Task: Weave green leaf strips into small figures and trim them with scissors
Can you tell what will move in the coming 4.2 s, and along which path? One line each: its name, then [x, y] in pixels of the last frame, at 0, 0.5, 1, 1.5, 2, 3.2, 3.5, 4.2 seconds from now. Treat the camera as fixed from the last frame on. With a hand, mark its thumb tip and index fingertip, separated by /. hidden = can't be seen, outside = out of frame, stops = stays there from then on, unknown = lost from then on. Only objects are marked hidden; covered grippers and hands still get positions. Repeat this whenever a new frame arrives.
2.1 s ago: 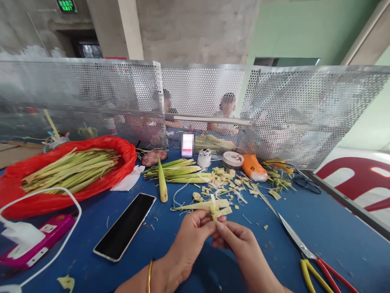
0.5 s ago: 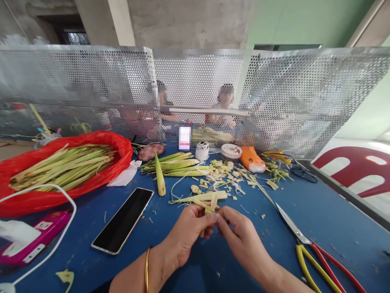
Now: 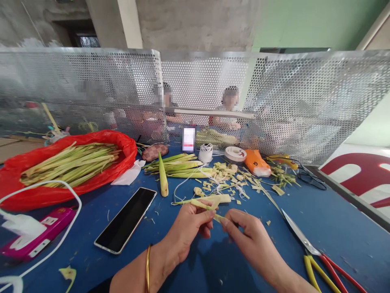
woven leaf figure: [214, 213] [222, 233] [227, 236] [231, 252] [235, 256] [219, 228] [224, 234] [217, 212]
left hand: [218, 209]/[214, 206] [231, 219]/[228, 233] [239, 235]/[228, 244] [241, 242]/[229, 256] [249, 253]/[232, 268] [226, 213]/[229, 229] [236, 232]/[229, 244] [227, 216]/[229, 207]
right hand: [222, 217]/[229, 235] [224, 212]/[226, 224] [228, 211]/[231, 223] [220, 223]/[225, 232] [226, 220]/[230, 231] [228, 208]/[230, 223] [225, 213]/[229, 226] [214, 226]/[215, 237]

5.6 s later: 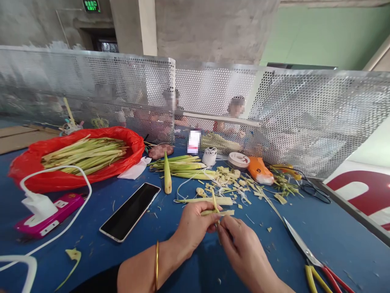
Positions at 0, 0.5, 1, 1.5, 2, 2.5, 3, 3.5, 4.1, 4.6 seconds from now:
woven leaf figure: [217, 213] [224, 232] [226, 243] [223, 219] [220, 206] [224, 210] [221, 213] [213, 199] [218, 210] [217, 211]
left hand: [223, 214]/[223, 210] [230, 226]/[231, 231] [236, 242]/[236, 249] [224, 206]/[230, 220] [225, 212]/[221, 199] [229, 212]/[230, 210] [228, 214]/[226, 210] [216, 199]/[217, 208] [224, 213]/[225, 210] [223, 206]/[222, 208]
right hand: [219, 225]/[222, 239] [228, 210]/[228, 218] [224, 218]/[229, 229] [240, 196]/[226, 204] [215, 223]/[209, 221] [216, 225]/[217, 232] [213, 228]/[216, 244] [224, 213]/[221, 218] [221, 222]/[227, 241] [222, 218]/[223, 239]

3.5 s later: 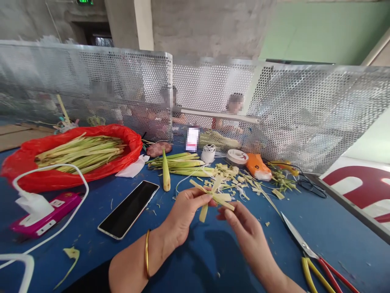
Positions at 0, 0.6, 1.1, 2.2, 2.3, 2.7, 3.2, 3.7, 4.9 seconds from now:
woven leaf figure: [211, 195] [216, 207] [216, 207] [222, 231] [223, 234] [227, 242] [229, 244] [216, 208] [222, 221]
left hand: [215, 195]/[215, 204] [222, 209]/[223, 206] [221, 202]/[220, 204] [235, 233]/[224, 244] [234, 233]/[221, 247] [239, 236]/[228, 249] [243, 244]/[230, 258] [224, 202]/[224, 207] [230, 220]/[222, 224]
right hand: [223, 209]/[220, 214] [220, 218]/[226, 237] [221, 214]/[222, 234] [223, 213]/[218, 205] [220, 217]/[216, 218] [221, 217]/[225, 227] [223, 213]/[229, 226] [222, 212]/[225, 225] [227, 213]/[224, 221]

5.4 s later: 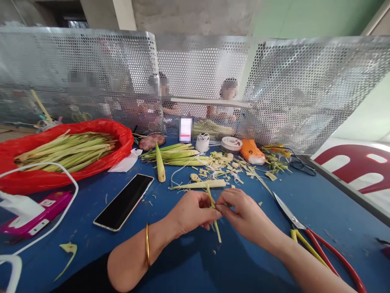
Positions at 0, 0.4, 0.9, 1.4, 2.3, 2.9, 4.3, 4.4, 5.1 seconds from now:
woven leaf figure: [213, 208] [213, 212] [212, 204] [217, 213] [212, 200] [209, 195] [212, 201] [212, 200] [213, 206]
left hand: [221, 215]/[217, 213] [219, 222]/[216, 219] [218, 196]/[216, 209] [224, 214]/[218, 217] [220, 194]/[215, 200] [212, 187]/[212, 196] [217, 196]/[215, 200] [218, 195]/[215, 200] [219, 203]/[219, 206]
right hand: [220, 204]/[222, 214] [219, 210]/[223, 218] [217, 195]/[218, 201] [215, 201]/[223, 209] [222, 182]/[218, 198] [215, 198]/[215, 208] [215, 191]/[219, 202] [214, 192]/[220, 203] [214, 196]/[222, 206]

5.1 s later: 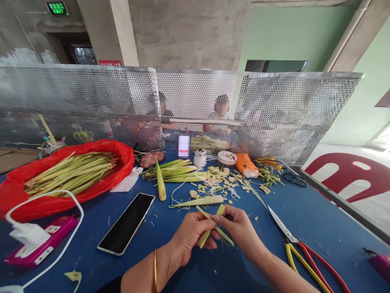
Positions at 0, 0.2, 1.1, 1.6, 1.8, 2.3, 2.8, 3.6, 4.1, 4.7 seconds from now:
woven leaf figure: [213, 225] [214, 226] [212, 220] [216, 230] [216, 231] [210, 219] [209, 218] [211, 216] [214, 213] [217, 217]
left hand: [219, 222]/[219, 224] [218, 226]/[218, 228] [216, 226]/[212, 227] [223, 225]/[216, 229] [220, 227]/[217, 230] [215, 212]/[211, 217] [212, 212]/[210, 213] [212, 205]/[214, 217] [216, 215]/[217, 220] [216, 222]/[216, 234]
right hand: [213, 215]/[221, 224] [213, 216]/[222, 226] [213, 216]/[222, 226] [215, 211]/[226, 226] [214, 209]/[222, 227] [219, 202]/[216, 221] [211, 222]/[219, 238] [214, 214]/[218, 229] [216, 210]/[221, 225] [212, 217]/[211, 222]

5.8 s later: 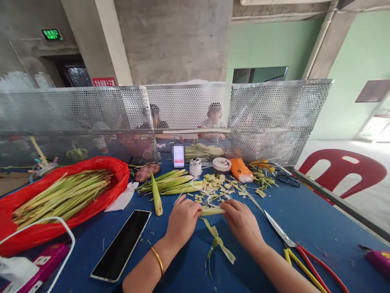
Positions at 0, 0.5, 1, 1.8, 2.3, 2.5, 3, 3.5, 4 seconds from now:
pale tapered husk leaf: [208, 212] [211, 205] [200, 219] [202, 207] [204, 208] [205, 208] [191, 196] [141, 185] [179, 195]
pale husk strip: hidden hidden hidden hidden hidden hidden [211, 197] [213, 203] [197, 195]
left hand: [199, 210]/[202, 216] [205, 211]/[205, 217] [203, 211]/[203, 218] [214, 221]/[211, 217] [206, 225]/[208, 212] [206, 224]/[207, 214] [186, 209]/[188, 209] [143, 189]/[136, 188] [182, 203]/[182, 203]
right hand: [224, 211]/[218, 208] [218, 210]/[220, 222] [214, 221]/[217, 231] [209, 219]/[208, 220] [214, 214]/[215, 217] [216, 211]/[217, 215] [224, 203]/[226, 205] [226, 204]/[226, 206] [224, 203]/[222, 203]

